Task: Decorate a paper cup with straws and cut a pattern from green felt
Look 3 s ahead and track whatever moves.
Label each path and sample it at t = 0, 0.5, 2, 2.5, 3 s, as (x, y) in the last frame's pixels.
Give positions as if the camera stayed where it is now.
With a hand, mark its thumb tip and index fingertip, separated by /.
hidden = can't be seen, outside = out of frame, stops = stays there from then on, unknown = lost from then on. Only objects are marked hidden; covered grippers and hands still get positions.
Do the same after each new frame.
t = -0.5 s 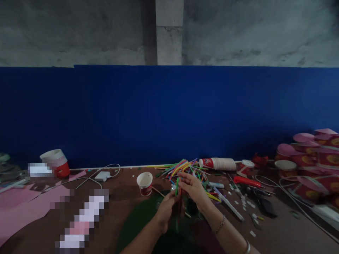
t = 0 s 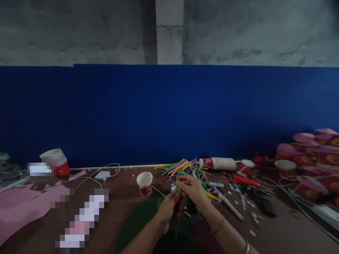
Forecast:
small bundle of green, orange and pale straws: (178, 201) (170, 201) (165, 194) (166, 197) (168, 198)
roll of clear tape: hidden hidden (176, 187) (178, 191) (179, 196)
left hand: (182, 190)/(183, 197) (175, 185)/(176, 192) (171, 184)/(173, 181) (177, 194)/(178, 190) (178, 200)/(181, 196)
right hand: (177, 182)/(175, 179) (180, 178)/(176, 174) (177, 190)/(173, 183) (180, 193)/(177, 190) (180, 198)/(175, 194)

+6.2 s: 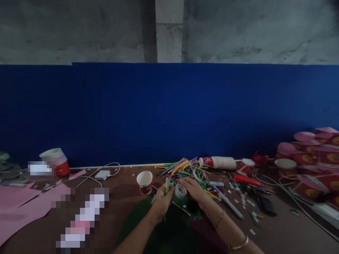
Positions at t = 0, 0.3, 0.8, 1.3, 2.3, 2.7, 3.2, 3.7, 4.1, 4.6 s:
small bundle of green, orange and pale straws: (166, 198) (164, 197) (166, 200) (174, 206) (173, 207) (173, 207) (172, 197) (173, 199) (173, 199) (173, 202)
left hand: (177, 188)/(174, 190) (173, 183)/(171, 187) (173, 184)/(172, 187) (180, 190)/(184, 199) (182, 192)/(184, 201) (182, 192)/(182, 201) (179, 189)/(180, 196) (175, 197)/(178, 196) (176, 196)/(179, 196) unknown
right hand: (180, 180)/(179, 184) (176, 192)/(172, 182) (182, 182)/(180, 189) (179, 179)/(178, 184) (179, 182)/(179, 184) (179, 182)/(179, 185) (179, 185)/(179, 194) (178, 186)/(178, 192) (176, 185)/(179, 193) (180, 192)/(175, 185)

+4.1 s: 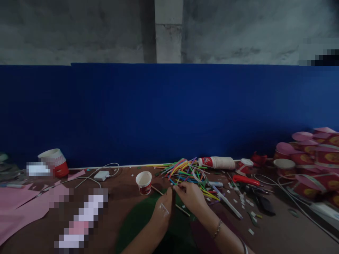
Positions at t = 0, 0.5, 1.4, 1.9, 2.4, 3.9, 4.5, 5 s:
small bundle of green, orange and pale straws: (173, 199) (172, 202) (171, 210) (167, 213) (164, 206) (166, 207) (169, 203) (164, 199)
roll of clear tape: hidden (179, 188) (177, 196) (174, 189) (176, 188) (178, 192) (174, 185) (176, 188)
right hand: (175, 186)/(178, 193) (180, 192)/(175, 185) (183, 196)/(173, 188) (177, 187)/(172, 180) (176, 187)/(174, 181) (182, 199)/(174, 187) (178, 183)/(175, 179) (175, 186)/(175, 181)

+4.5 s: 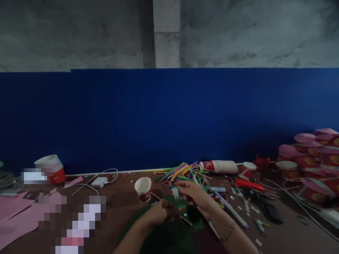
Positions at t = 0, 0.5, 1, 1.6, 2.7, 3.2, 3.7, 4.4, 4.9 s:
small bundle of green, orange and pale straws: (169, 212) (165, 208) (163, 205) (163, 207) (158, 198) (158, 196) (159, 196) (162, 202) (163, 205)
roll of clear tape: (175, 193) (177, 196) (179, 197) (182, 201) (173, 201) (176, 207) (177, 208) (175, 194) (181, 206)
dark-handled scissors: hidden hidden hidden hidden (202, 197) (191, 199) (191, 196) (190, 193) (191, 191)
left hand: (181, 212)/(180, 221) (175, 204)/(175, 213) (172, 193)/(169, 198) (173, 191)/(171, 196) (167, 192)/(169, 191) (172, 195)/(174, 195) (172, 195)/(175, 194) (169, 186)/(167, 187) (169, 189)/(167, 190)
right hand: (179, 190)/(175, 186) (176, 194)/(176, 188) (179, 199)/(177, 193) (186, 203)/(180, 198) (208, 204)/(199, 197) (199, 205)/(188, 199) unknown

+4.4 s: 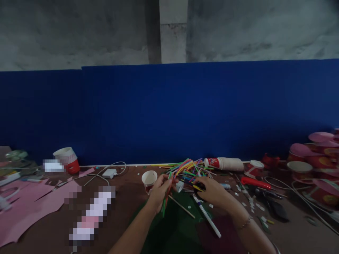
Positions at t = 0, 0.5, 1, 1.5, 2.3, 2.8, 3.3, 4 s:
small bundle of green, orange and pale straws: (167, 193) (168, 195) (170, 195) (177, 198) (184, 193) (179, 191) (183, 193) (184, 197)
roll of clear tape: (180, 186) (185, 197) (185, 197) (185, 197) (185, 197) (185, 197) (185, 197) hidden
dark-handled scissors: (194, 186) (195, 185) (198, 197) hidden hidden hidden hidden hidden
left hand: (173, 179)/(172, 180) (174, 181)/(171, 183) (175, 183)/(172, 181) (184, 188)/(179, 186) (179, 185)/(181, 185) (179, 183)/(179, 188) (185, 189)/(186, 195) (188, 199)/(184, 209)
right hand: (200, 192)/(194, 186) (199, 189)/(194, 182) (204, 201)/(199, 195) (183, 181)/(186, 190) (183, 181)/(181, 184) (182, 196)/(174, 180) (186, 177)/(187, 182) (182, 191)/(182, 194)

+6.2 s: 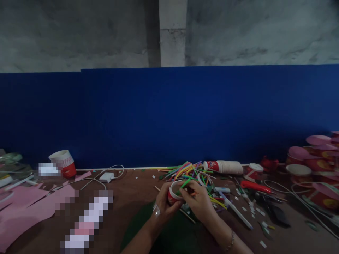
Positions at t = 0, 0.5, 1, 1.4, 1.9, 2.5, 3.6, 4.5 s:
small bundle of green, orange and pale straws: (184, 186) (180, 189) hidden hidden hidden hidden (173, 200) (187, 211)
red and white paper cup: (176, 193) (175, 198) (180, 204) (179, 203) (179, 202) (179, 201) (170, 191) (177, 196)
left hand: (182, 201)/(179, 184) (181, 207)/(176, 190) (188, 221)/(183, 194) (189, 221)/(182, 193) (188, 219)/(182, 194) (187, 215)/(181, 189) (176, 199)/(165, 180) (183, 208)/(177, 186)
right hand: (182, 189)/(179, 188) (180, 191)/(182, 200) (184, 201)/(180, 207) (181, 197)/(178, 204) (182, 199)/(177, 205) (184, 202)/(177, 203) (180, 225)/(182, 238) (180, 192)/(179, 199)

